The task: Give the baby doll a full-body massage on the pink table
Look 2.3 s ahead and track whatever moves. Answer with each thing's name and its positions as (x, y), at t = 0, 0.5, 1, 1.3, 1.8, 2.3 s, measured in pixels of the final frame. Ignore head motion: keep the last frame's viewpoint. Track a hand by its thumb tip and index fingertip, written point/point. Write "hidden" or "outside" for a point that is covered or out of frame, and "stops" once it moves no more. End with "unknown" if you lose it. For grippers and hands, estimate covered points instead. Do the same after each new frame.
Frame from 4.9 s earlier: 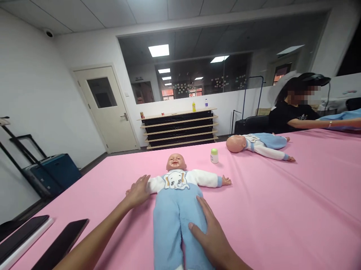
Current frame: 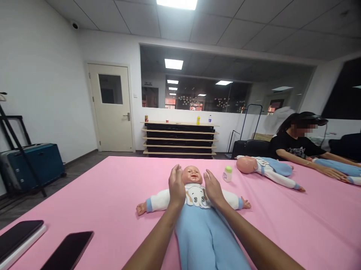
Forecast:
baby doll in blue and white elephant romper: (200, 218) (199, 212) (202, 210) (202, 211) (200, 207) (200, 205)
left hand: (182, 170)/(181, 165) (186, 191)/(186, 191) (186, 171)/(180, 167) (191, 169)/(188, 166) (188, 170)/(186, 167) (189, 171)/(189, 167)
right hand: (205, 172)/(206, 168) (195, 168)/(191, 168) (200, 170)/(196, 167) (199, 171)/(197, 167) (196, 170)/(196, 168) (196, 171)/(193, 169)

